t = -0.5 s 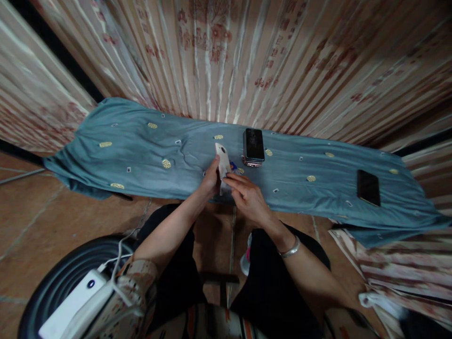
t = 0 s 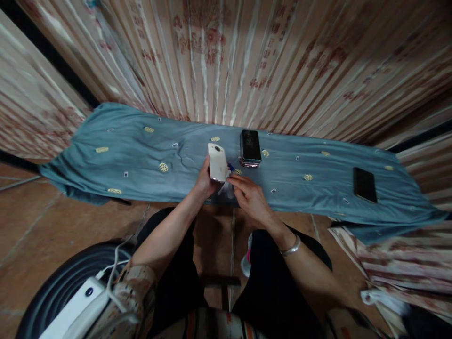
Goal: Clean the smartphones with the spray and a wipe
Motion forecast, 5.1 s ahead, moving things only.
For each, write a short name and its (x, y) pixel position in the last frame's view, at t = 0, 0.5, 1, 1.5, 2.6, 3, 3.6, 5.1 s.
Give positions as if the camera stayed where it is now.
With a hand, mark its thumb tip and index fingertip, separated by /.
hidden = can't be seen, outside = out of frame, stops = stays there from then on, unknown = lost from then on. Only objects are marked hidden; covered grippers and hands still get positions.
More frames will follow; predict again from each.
white smartphone: (218, 162) (223, 168) (227, 173) (228, 176) (229, 177) (231, 181) (231, 180) (230, 176)
small white wipe: (227, 189) (233, 175) (241, 169) (246, 161) stops
left hand: (207, 152)/(223, 156) (214, 155)/(227, 160) (219, 163)/(233, 164) (221, 164)/(237, 166) (225, 166)/(236, 165) (229, 168)/(238, 169) (230, 166)/(239, 170) (225, 165)/(237, 167)
right hand: (235, 188)/(222, 180) (237, 184)/(226, 175) (243, 175)/(234, 165) (247, 172)/(239, 161) (240, 174)/(231, 166) (243, 172)/(235, 162) stops

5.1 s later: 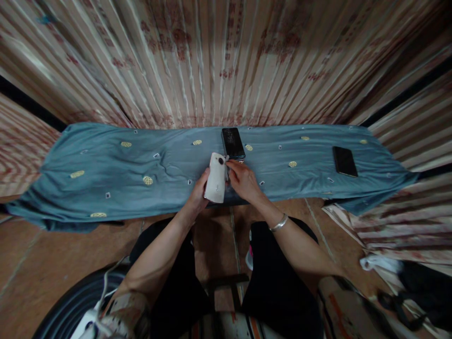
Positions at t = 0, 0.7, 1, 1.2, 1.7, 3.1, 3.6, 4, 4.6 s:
white smartphone: (216, 178) (214, 176) (217, 178) (218, 180) (221, 184) (217, 176) (210, 171) (203, 173) (193, 192)
small white wipe: (227, 161) (224, 167) (227, 161) (227, 159) (225, 160) (225, 156) (218, 162) (208, 172) (199, 189)
left hand: (209, 168)/(222, 168) (207, 167)/(218, 165) (211, 167)/(222, 167) (213, 168)/(223, 168) (219, 172)/(228, 174) (209, 164)/(220, 165) (203, 161)/(212, 162) (194, 166)/(205, 162) (183, 186)/(197, 180)
right hand: (230, 172)/(221, 164) (224, 176)/(215, 170) (229, 172)/(219, 164) (230, 171)/(222, 163) (228, 170)/(219, 161) (228, 168)/(220, 159) (219, 170)/(211, 160) (212, 180)/(201, 174) (202, 198)/(192, 188)

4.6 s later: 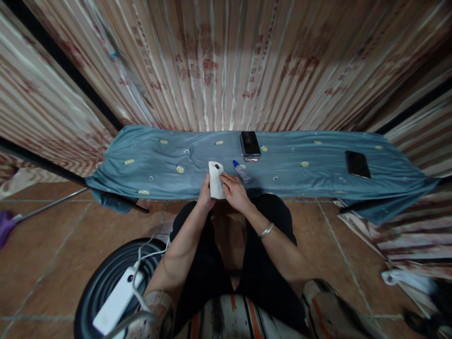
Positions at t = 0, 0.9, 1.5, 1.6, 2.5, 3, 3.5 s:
white smartphone: (216, 180) (228, 181) (227, 173) (227, 172) (219, 170) (221, 169) (225, 174)
small white wipe: (221, 177) (230, 167) (226, 175) (227, 175) (230, 181) (233, 187) (233, 181)
left hand: (209, 174)/(219, 170) (224, 175)/(231, 172) (216, 170)/(233, 168) (215, 169)/(232, 168) (208, 163)/(221, 162) (211, 164)/(221, 161) (218, 168)/(226, 166)
right hand: (223, 185)/(215, 177) (230, 179)/(223, 168) (227, 190)/(217, 180) (227, 190)/(217, 181) (230, 186)/(225, 179) (233, 184)/(228, 179) (233, 179)/(228, 175)

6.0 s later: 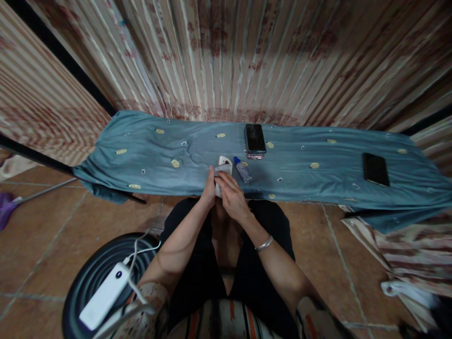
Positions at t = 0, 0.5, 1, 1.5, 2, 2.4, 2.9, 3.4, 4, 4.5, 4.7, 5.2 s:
white smartphone: (222, 176) (217, 170) (212, 171) (212, 171) (210, 171) (213, 170) (220, 173) (223, 178) (226, 185) (227, 185) (226, 183) (224, 179)
small white wipe: (222, 170) (216, 176) (214, 179) (216, 187) (223, 191) (224, 185) (228, 172) (234, 162) stops
left hand: (211, 167)/(226, 166) (202, 165)/(224, 166) (195, 166)/(218, 166) (198, 166)/(219, 165) (194, 160)/(215, 161) (200, 162)/(218, 163) (210, 166)/(223, 163) (216, 169)/(228, 166) (223, 171)/(233, 173) (223, 169)/(230, 170) (221, 168)/(230, 169) (219, 168)/(230, 167)
right hand: (222, 187)/(211, 178) (216, 191)/(205, 183) (214, 194)/(205, 190) (215, 189)/(209, 188) (222, 187)/(217, 185) (226, 186)/(218, 181) (229, 181)/(222, 170) (234, 176)/(228, 164) (236, 175)/(229, 162) (235, 177)/(228, 161) (235, 177)/(230, 161) (233, 179)/(228, 165)

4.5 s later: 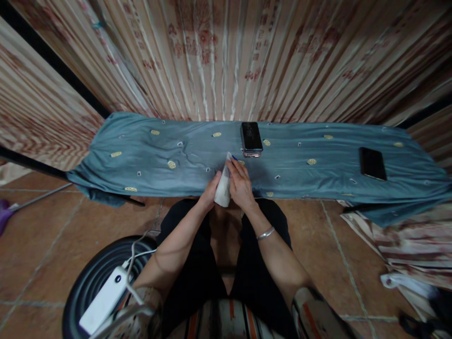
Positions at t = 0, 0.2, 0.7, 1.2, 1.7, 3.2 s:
white smartphone: (224, 185) (223, 183) (221, 179) (221, 179) (223, 181) (216, 169)
small white wipe: (228, 162) (231, 158) (229, 160) (228, 159) (234, 159) (216, 175)
left hand: (219, 169)/(227, 169) (217, 168)/(226, 169) (215, 167)/(226, 166) (215, 165)/(225, 164) (217, 167)/(227, 169) (199, 163)/(223, 166)
right hand: (232, 176)/(224, 161) (232, 176)/(226, 160) (229, 179)/(224, 164) (227, 178)/(222, 163) (232, 173)/(228, 160) (214, 192)/(204, 183)

